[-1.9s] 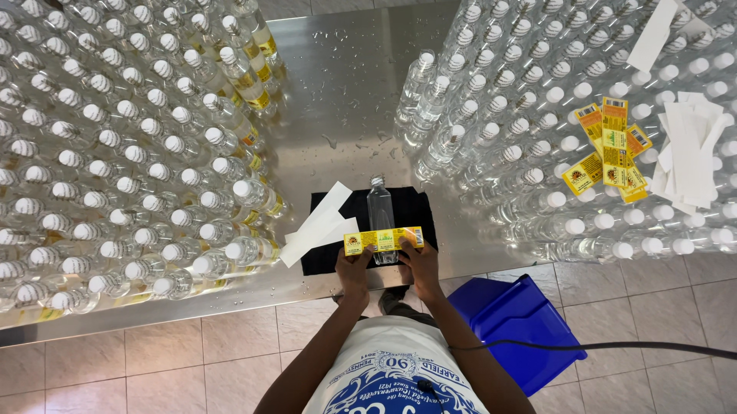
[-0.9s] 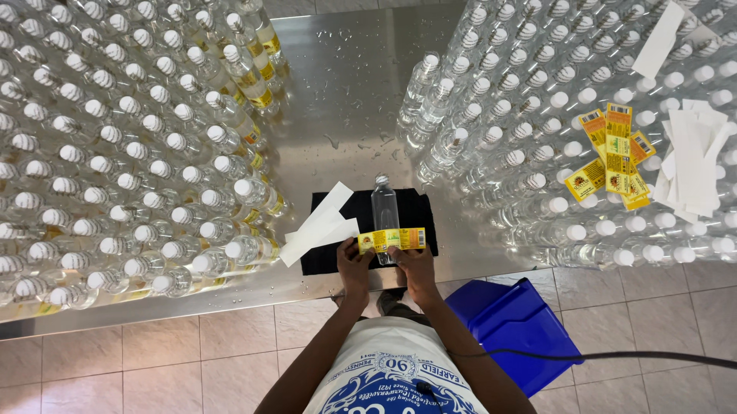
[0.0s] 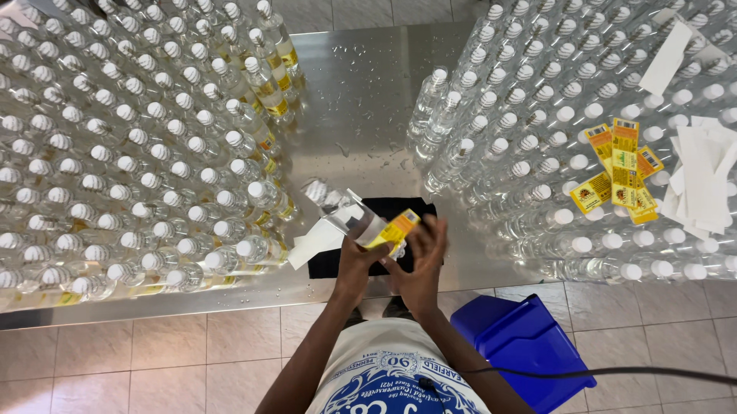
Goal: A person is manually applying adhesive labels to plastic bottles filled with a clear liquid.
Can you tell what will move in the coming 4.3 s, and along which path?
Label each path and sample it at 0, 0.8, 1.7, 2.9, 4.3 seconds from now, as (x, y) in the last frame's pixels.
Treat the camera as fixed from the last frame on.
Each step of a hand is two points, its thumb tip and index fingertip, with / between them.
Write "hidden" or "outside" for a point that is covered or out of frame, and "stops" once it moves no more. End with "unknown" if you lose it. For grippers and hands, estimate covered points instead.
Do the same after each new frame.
clear plastic bottle with white cap: (355, 219) (330, 240) (267, 223) stops
yellow adhesive label: (393, 232) (333, 256) hidden hidden hidden
yellow adhesive label: (624, 161) (624, 161) (624, 161) (624, 161) (429, 222)
left hand: (396, 246)/(382, 219) (333, 252)/(311, 226) (354, 260)/(350, 238) (394, 241)/(380, 226) (410, 214)/(411, 220)
right hand: (379, 258)/(436, 219) (324, 252)/(329, 219) (393, 198)/(405, 194) (415, 237)/(420, 233) (485, 251)/(485, 235)

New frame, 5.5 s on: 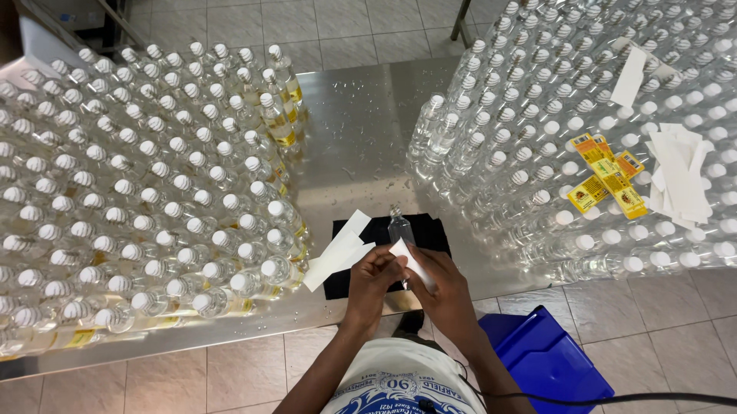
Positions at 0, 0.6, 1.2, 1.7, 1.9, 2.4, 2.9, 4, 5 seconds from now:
yellow adhesive label: (411, 262) (438, 240) (430, 255) (452, 253) (460, 270) (479, 247) (482, 258) (410, 260) (449, 265)
left hand: (403, 259)/(402, 248) (403, 266)/(398, 251) (422, 258)/(419, 244) (454, 250)/(451, 236) (469, 243)/(466, 230) (493, 260)/(480, 243) (486, 250)/(479, 238) (394, 245)/(391, 235) (452, 236)/(450, 224)
right hand: (408, 273)/(408, 247) (458, 242)/(475, 237) (428, 264)/(433, 237) (463, 254)/(472, 228) (487, 249)/(491, 228) (542, 231)/(570, 212) (488, 263)/(492, 239) (402, 269)/(407, 247) (464, 245)/(463, 233)

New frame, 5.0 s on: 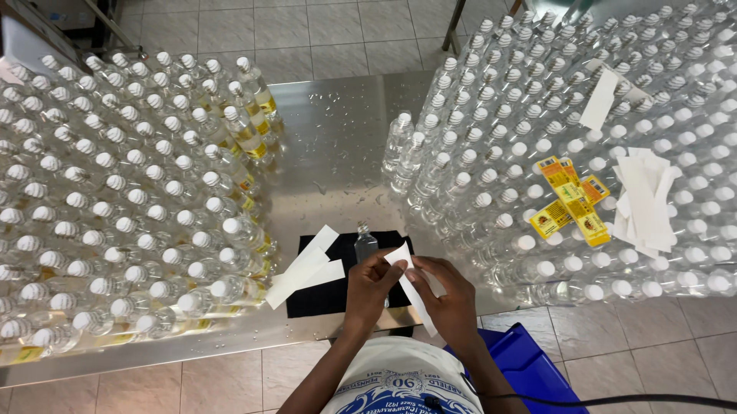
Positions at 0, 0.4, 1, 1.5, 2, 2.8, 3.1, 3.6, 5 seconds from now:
yellow adhesive label: (413, 287) (439, 283) (429, 286) (420, 293) (394, 283) (409, 283) (409, 287) (458, 237) (389, 263)
white backing paper strip: hidden hidden hidden hidden hidden hidden (398, 259) (324, 276) (307, 271)
left hand: (403, 263)/(403, 251) (436, 264)/(438, 247) (417, 261)/(418, 242) (398, 260)/(408, 244) (397, 258)/(392, 239) (411, 268)/(413, 248) (378, 253)/(385, 248) (292, 289)/(296, 286) (381, 255)/(384, 241)
right hand: (412, 275)/(413, 262) (445, 264)/(445, 260) (430, 259)/(429, 257) (433, 265)/(434, 262) (437, 266)/(436, 247) (418, 264)/(413, 259) (424, 265)/(421, 260) (496, 243)/(495, 240) (398, 261)/(399, 262)

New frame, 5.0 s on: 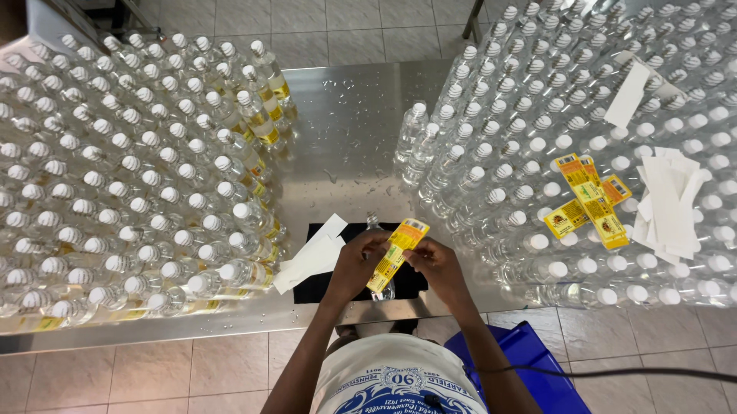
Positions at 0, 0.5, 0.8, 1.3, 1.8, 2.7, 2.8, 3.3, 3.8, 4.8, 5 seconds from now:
clear plastic bottle with white cap: (379, 258) (379, 258) (379, 258) (379, 258) (379, 258) (374, 250) (371, 247) (359, 229) (309, 277) (274, 197) (272, 193)
yellow adhesive label: (396, 254) (383, 260) (381, 268) (381, 275) (381, 275) (380, 274) (378, 274) (385, 249) (338, 285) (281, 210) (281, 202)
left hand: (389, 246)/(392, 232) (375, 276)/(374, 275) (373, 273)/(371, 285) (371, 279)/(367, 293) (371, 280)/(367, 290) (376, 282)/(371, 290) (376, 282)/(365, 285) (389, 275)/(359, 252) (351, 287)/(333, 262) (313, 268)/(302, 243) (316, 272)/(301, 247)
right hand: (405, 253)/(407, 253) (393, 267)/(392, 269) (392, 272)/(392, 276) (391, 279)/(391, 284) (390, 280)/(390, 287) (374, 280)/(401, 276) (377, 280)/(403, 275) (378, 271)/(418, 243) (340, 304)/(345, 266) (277, 215)/(279, 183) (311, 244)/(301, 225)

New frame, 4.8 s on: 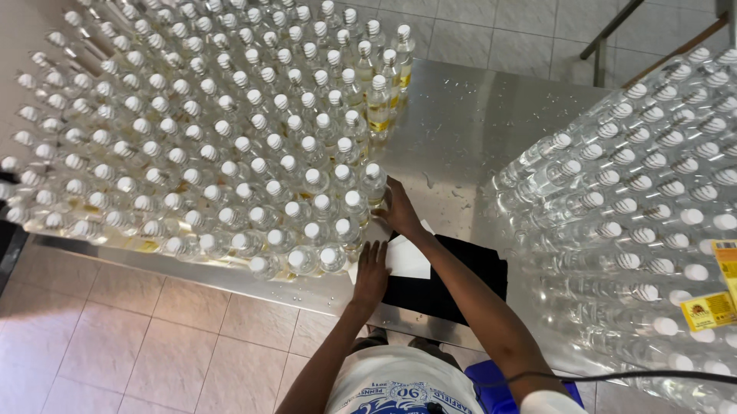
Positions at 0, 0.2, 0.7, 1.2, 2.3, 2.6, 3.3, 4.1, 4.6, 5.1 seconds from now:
white backing paper strips: (403, 253) (402, 256) (421, 253) (474, 289) outside outside stops
white backing paper strip: (405, 261) (406, 260) (424, 256) (490, 297) outside hidden hidden hidden hidden hidden
clear plastic bottle with white cap: hidden hidden hidden hidden hidden hidden (546, 186) (542, 184) (512, 235) (489, 288)
yellow adhesive label: hidden hidden outside outside outside outside outside (393, 269) (410, 283) (475, 289)
left hand: (389, 268)/(386, 241) (390, 272)/(382, 244) (403, 284)/(405, 275) (415, 268)/(409, 254) (533, 327)/(526, 293) (524, 320)/(512, 289) (470, 316)/(473, 284) (393, 273)/(399, 275) (413, 285)/(414, 286) (477, 288)/(477, 278)
right hand: (374, 209)/(384, 178) (399, 247)/(394, 226) (415, 280)/(401, 256) (493, 298)/(487, 286) outside outside outside (522, 177)/(572, 185) (504, 232)/(538, 230) (499, 273)/(503, 273)

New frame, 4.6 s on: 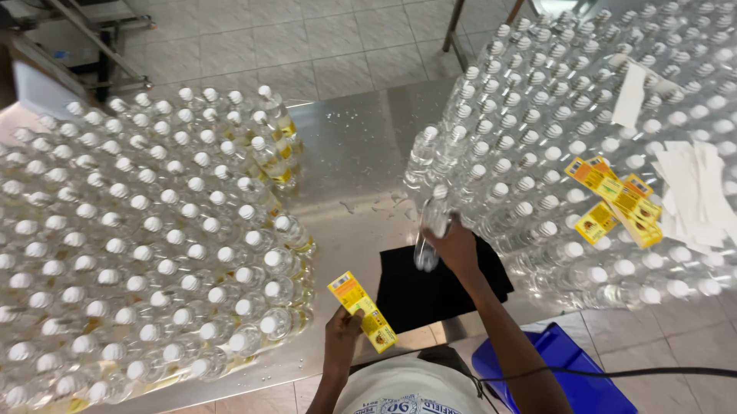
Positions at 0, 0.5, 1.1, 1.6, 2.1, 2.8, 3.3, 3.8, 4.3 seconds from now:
clear plastic bottle with white cap: (432, 228) (435, 281) (442, 283) stops
yellow adhesive label: (362, 310) (422, 289) (469, 278) (481, 266) (485, 276) (482, 288) (512, 261) (450, 282) (460, 294)
white backing paper strip: hidden hidden hidden hidden hidden (479, 286) (455, 272) (453, 321) (455, 283)
left hand: (362, 311)/(365, 312) (422, 288)/(419, 278) (453, 267)/(456, 262) (467, 264)/(466, 256) (474, 271)/(468, 260) (477, 278)/(476, 270) (415, 270)/(403, 256) (445, 267)/(431, 248) (451, 273)/(453, 263)
right hand: (423, 228)/(451, 214) (437, 265)/(442, 262) (475, 265)/(471, 241) (483, 274)/(484, 250) (480, 280)/(486, 260) (483, 277)/(480, 265) (546, 254)/(542, 262) (471, 269)/(462, 264) (460, 273)/(450, 268)

